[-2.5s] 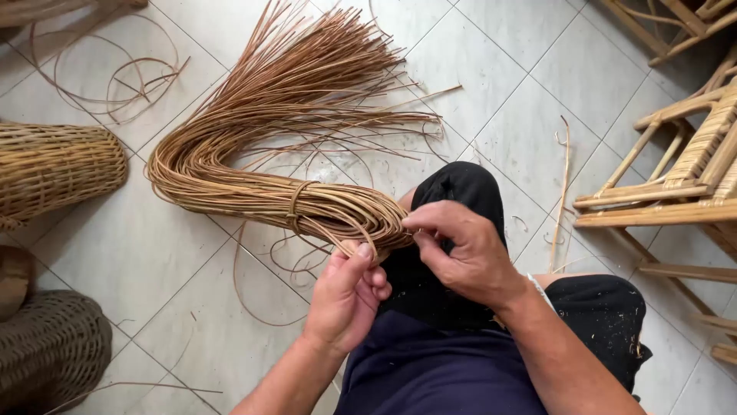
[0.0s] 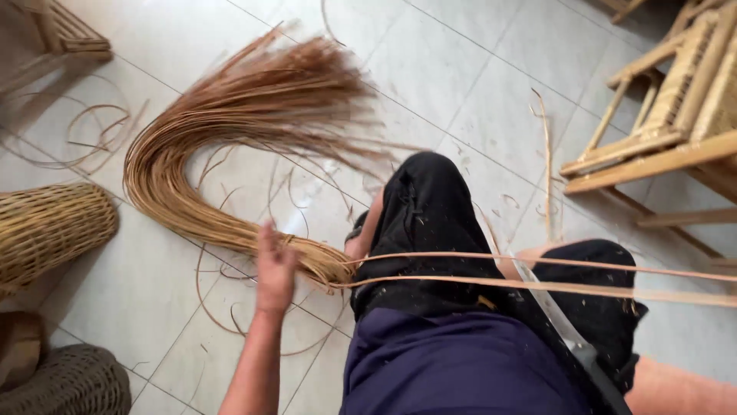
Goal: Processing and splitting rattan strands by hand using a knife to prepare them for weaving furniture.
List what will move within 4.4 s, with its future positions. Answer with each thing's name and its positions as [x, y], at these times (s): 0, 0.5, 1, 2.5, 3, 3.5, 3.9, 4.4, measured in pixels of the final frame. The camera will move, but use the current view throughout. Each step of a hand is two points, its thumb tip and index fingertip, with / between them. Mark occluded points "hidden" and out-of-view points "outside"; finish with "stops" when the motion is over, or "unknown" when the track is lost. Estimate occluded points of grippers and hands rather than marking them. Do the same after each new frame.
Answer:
tied bundle of rattan strands: [167, 156] [200, 175] [200, 175] [200, 175] [162, 165] [423, 275] stops
long single rattan strand: hidden hidden [597, 162] hidden hidden [701, 229] [556, 238] [478, 297]
left hand: [301, 250]/[270, 221] [418, 240]/[422, 253] [578, 216]/[561, 193] [257, 242]/[260, 265] [247, 274]/[237, 284] [348, 234]/[320, 137] [408, 271]/[419, 242] [234, 275]/[236, 235]

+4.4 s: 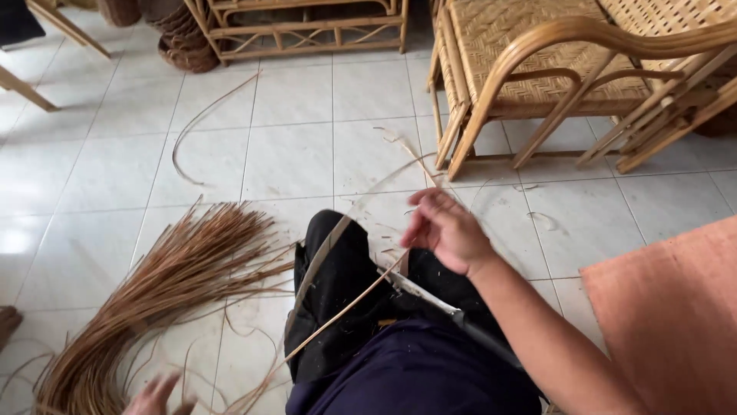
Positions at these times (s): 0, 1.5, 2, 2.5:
long single rattan strand: [351, 303] [179, 340] [225, 237] [319, 274]
left hand: [201, 400]/[187, 363] [222, 332]/[209, 255] unknown
right hand: [426, 199]/[413, 198] [241, 327]/[237, 339] [326, 251]/[307, 281] [331, 272]/[328, 281]

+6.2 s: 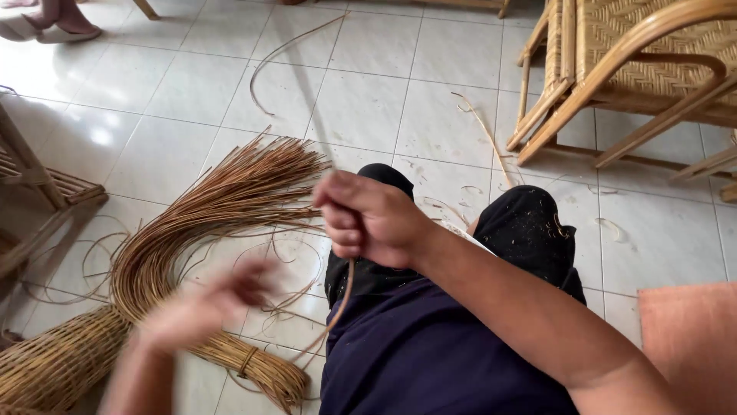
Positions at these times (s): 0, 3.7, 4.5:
long single rattan strand: [346, 282] [306, 235] [297, 237]
right hand: [332, 180]/[322, 205] [508, 192]/[505, 206] [523, 282]/[506, 287]

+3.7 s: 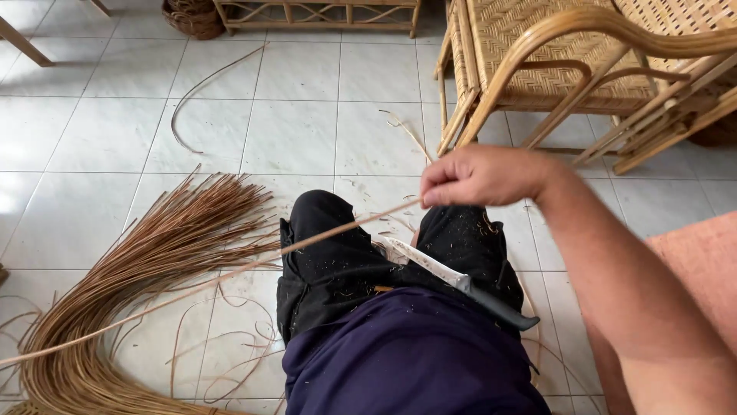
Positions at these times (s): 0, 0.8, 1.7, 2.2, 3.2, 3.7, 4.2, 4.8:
long single rattan strand: [236, 272] [223, 276] [221, 289] [234, 290] [259, 189] [220, 287] [269, 316] [222, 280]
right hand: [426, 200]/[426, 213] [450, 282]/[437, 289] [440, 304]/[428, 321] [458, 323]/[443, 303] [448, 293]/[440, 290] [439, 312]/[439, 313] [454, 297]/[451, 303] [435, 298]/[433, 295]

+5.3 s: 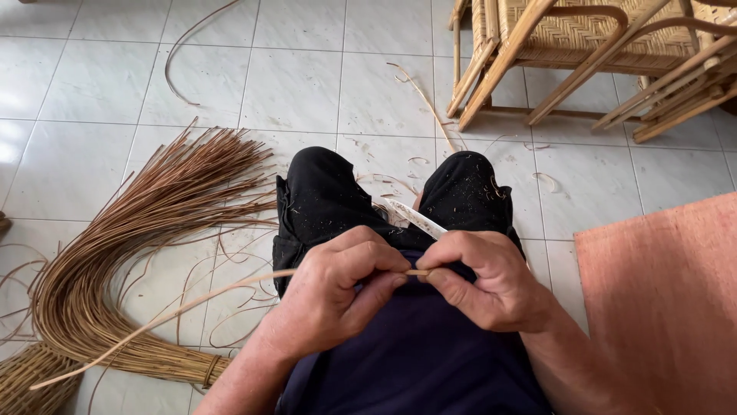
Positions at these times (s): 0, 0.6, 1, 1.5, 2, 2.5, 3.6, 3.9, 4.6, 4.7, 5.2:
long single rattan strand: [207, 297] [250, 155] [287, 127] [351, 101] [334, 100] [385, 85] [207, 210] [213, 213] [216, 249] [218, 234] [220, 281]
left hand: [400, 280]/[401, 273] [403, 262]/[401, 250] [400, 283]/[401, 260] [386, 279]/[395, 263] [383, 281]/[391, 265] [391, 268]/[388, 260] [417, 261]/[412, 250] [407, 280]/[408, 271] [424, 268]/[424, 263] [424, 267]/[425, 261] [418, 274]/[417, 271]
right hand: [429, 279]/[427, 274] [437, 273]/[427, 274] [420, 283]/[413, 281] [406, 287]/[408, 281] [401, 284]/[402, 283] [402, 271]/[401, 260] [435, 268]/[425, 263] [438, 272]/[432, 267] [442, 260]/[438, 245] [443, 257]/[437, 243] [446, 261]/[442, 256]

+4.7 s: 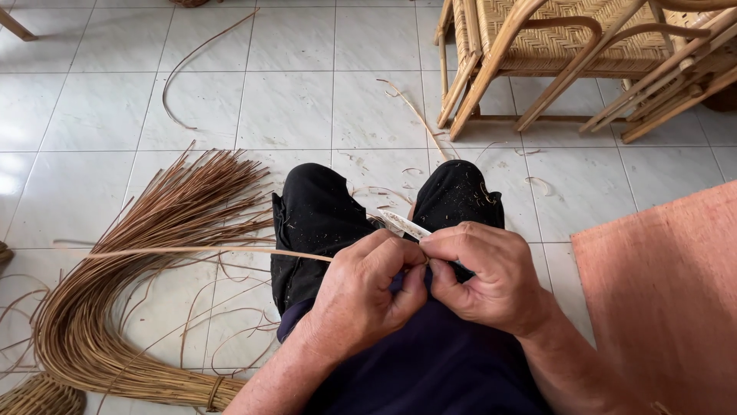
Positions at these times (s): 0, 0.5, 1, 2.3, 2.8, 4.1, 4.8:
long single rattan strand: [213, 249] [215, 294] [199, 320] [188, 254] [195, 213] [185, 177] [186, 181]
left hand: [415, 273]/[415, 268] [409, 280]/[408, 277] [379, 265]/[382, 268] [405, 255]/[402, 253] [394, 231]/[390, 225] [415, 180]/[378, 168] [438, 186]/[387, 188]
right hand: [433, 263]/[426, 250] [437, 267]/[431, 262] [523, 168]/[517, 177] [442, 242]/[422, 254] [446, 239]/[432, 252] [429, 188]/[420, 179] [415, 196]/[402, 173]

